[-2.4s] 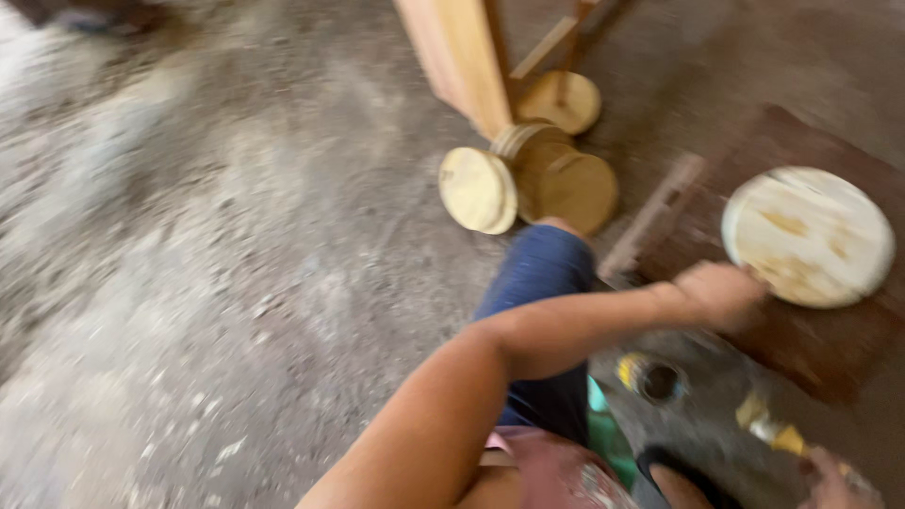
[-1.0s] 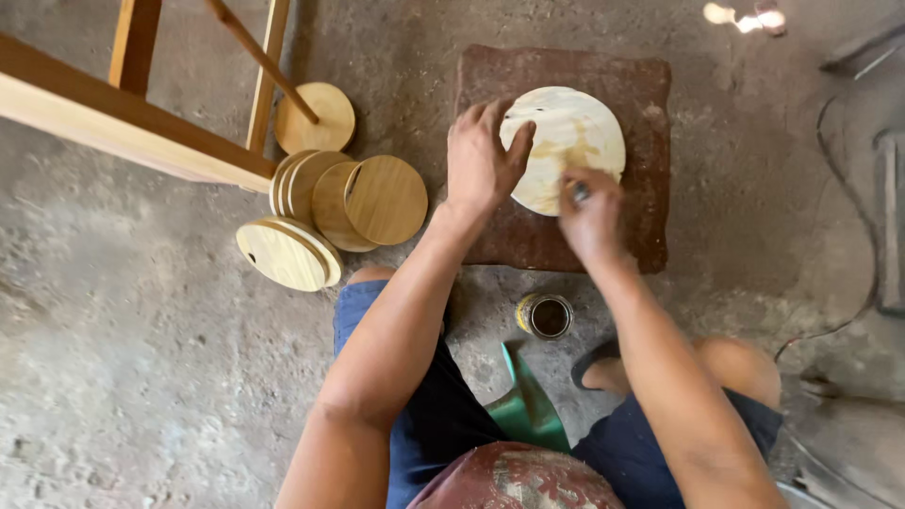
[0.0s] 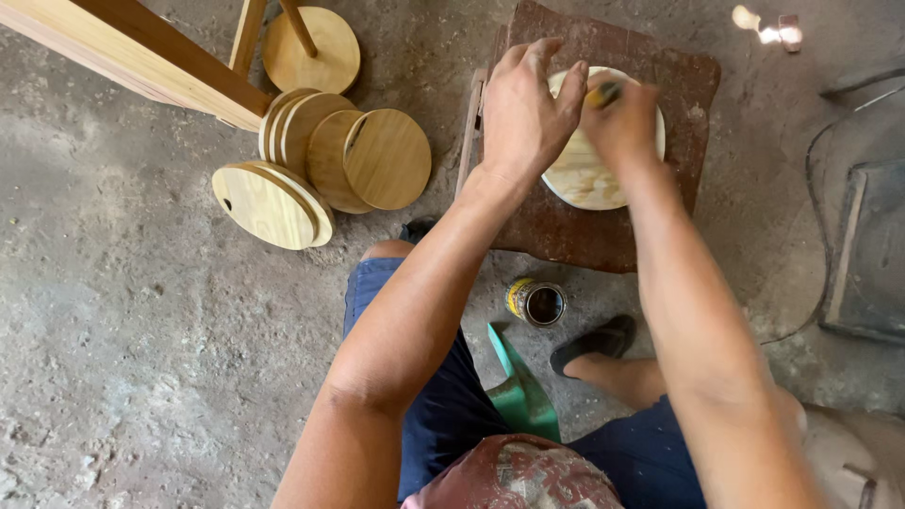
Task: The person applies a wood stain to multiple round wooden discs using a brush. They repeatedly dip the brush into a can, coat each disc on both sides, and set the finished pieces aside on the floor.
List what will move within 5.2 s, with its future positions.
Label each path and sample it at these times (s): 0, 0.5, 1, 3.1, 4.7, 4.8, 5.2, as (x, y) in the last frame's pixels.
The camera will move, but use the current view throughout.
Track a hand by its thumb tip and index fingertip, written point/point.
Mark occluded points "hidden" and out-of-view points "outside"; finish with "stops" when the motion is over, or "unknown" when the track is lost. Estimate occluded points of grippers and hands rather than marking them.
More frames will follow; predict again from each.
round pale wooden disc: (597, 139) (598, 140) (604, 141) (636, 153) (626, 144) stops
yellow-handled paintbrush: (601, 96) (661, 75) (607, 157) (635, 324) (589, 79) (649, 83) (620, 220)
left hand: (576, 65)/(551, 41) (578, 67)/(553, 42) (591, 72)/(567, 50) (652, 114)/(625, 110) (621, 92)/(609, 64) stops
right hand: (590, 102)/(586, 102) (649, 79)/(652, 78) (584, 156)/(588, 157) (639, 324)/(642, 324) (626, 56)/(633, 69) (669, 70)/(682, 71) (611, 211)/(615, 211)

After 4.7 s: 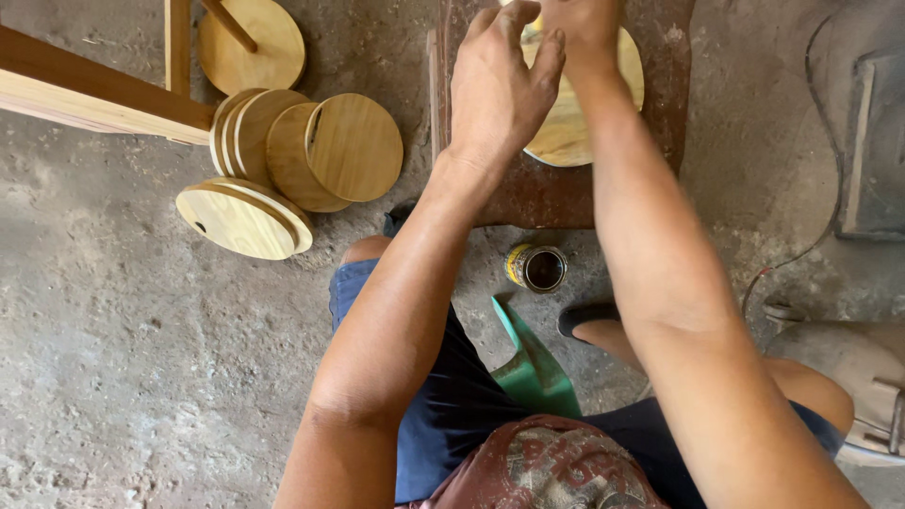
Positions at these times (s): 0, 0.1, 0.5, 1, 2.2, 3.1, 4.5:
round pale wooden disc: (577, 89) (572, 85) (579, 87) (550, 90) (616, 141) (618, 158) (581, 118)
yellow-handled paintbrush: (534, 20) (601, 9) (591, 172) (674, 166) (840, 152) (796, 182) (734, 139)
left hand: (552, 35)/(534, 4) (547, 34)/(531, 2) (552, 35)/(531, 9) (493, 59)/(468, 78) (569, 145)/(575, 116) (572, 155)/(580, 130) (526, 114)/(534, 91)
right hand: outside outside (580, 164)/(584, 164) (671, 165)/(679, 159) (836, 139)/(836, 131) (795, 170)/(802, 167) (738, 131)/(736, 130)

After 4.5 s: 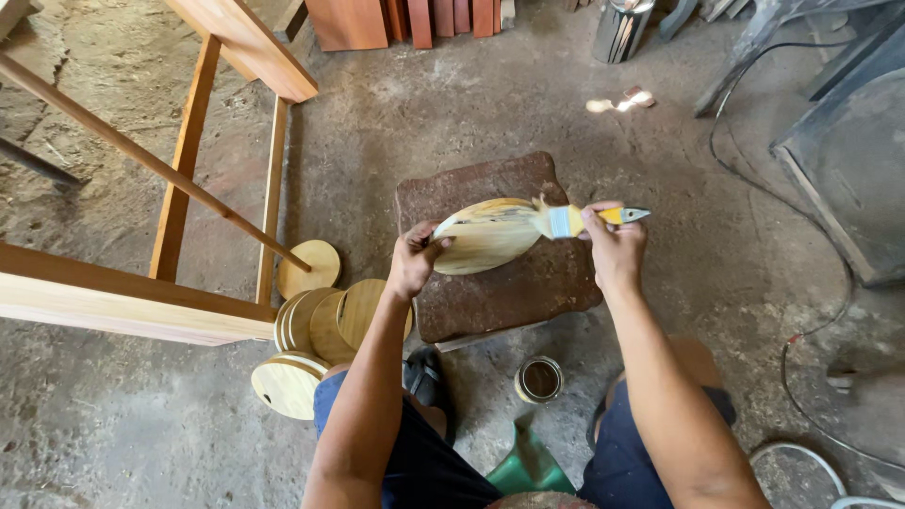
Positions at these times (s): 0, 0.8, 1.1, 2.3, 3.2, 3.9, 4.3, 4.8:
round pale wooden disc: (486, 236) (500, 246) (512, 241) (518, 244) (521, 238) (487, 236) (508, 260) (521, 238)
yellow-handled paintbrush: (587, 219) (533, 236) (572, 221) (566, 221) (539, 246) (623, 218) (591, 217) (545, 240)
left hand: (450, 242)/(452, 230) (474, 254)/(469, 247) (485, 255)/(483, 247) (495, 272)/(490, 273) (494, 273)/(485, 272) (473, 251)/(466, 241) (459, 280)/(461, 266) (487, 271)/(480, 268)
right hand: (585, 214)/(586, 214) (537, 234)/(543, 230) (551, 225)/(555, 225) (548, 232)/(550, 230) (552, 239)/(557, 236) (622, 207)/(624, 208) (592, 216)/(600, 212) (535, 234)/(538, 233)

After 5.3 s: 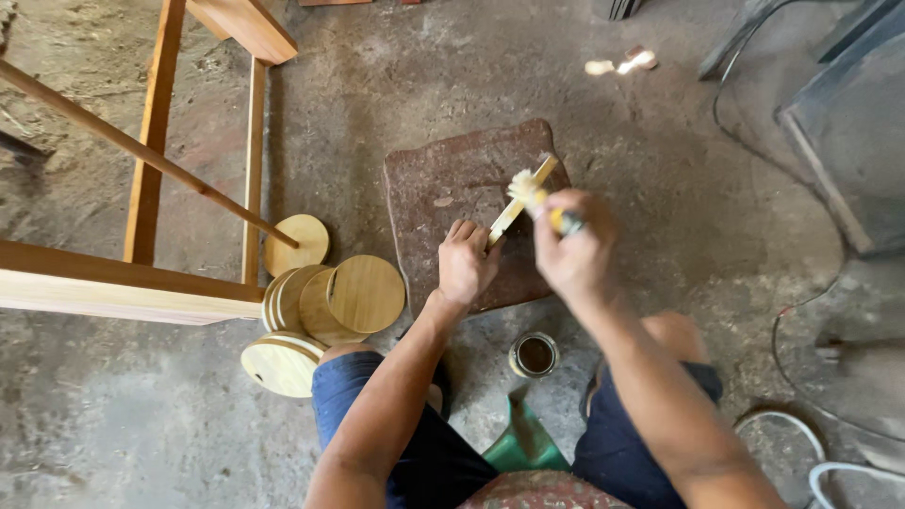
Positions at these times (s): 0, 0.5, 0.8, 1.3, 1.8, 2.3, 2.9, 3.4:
round pale wooden disc: (519, 204) (532, 202) (537, 205) (510, 205) (502, 194) (515, 201) (488, 194) (493, 216)
yellow-handled paintbrush: (546, 208) (538, 219) (550, 217) (606, 188) (681, 186) (658, 189) (564, 215) (683, 186)
left hand: (497, 243)/(489, 243) (498, 240)/(496, 228) (494, 239)/(495, 227) (476, 222)/(474, 220) (424, 204)/(441, 194) (436, 207)/(450, 202) (426, 209)/(441, 206) (483, 252)/(485, 236)
right hand: (533, 216)/(543, 217) (521, 220)/(528, 224) (549, 213)/(554, 209) (604, 196)/(608, 193) (679, 182)/(678, 183) (654, 184)/(654, 186) (564, 218)/(569, 211) (677, 186)/(678, 185)

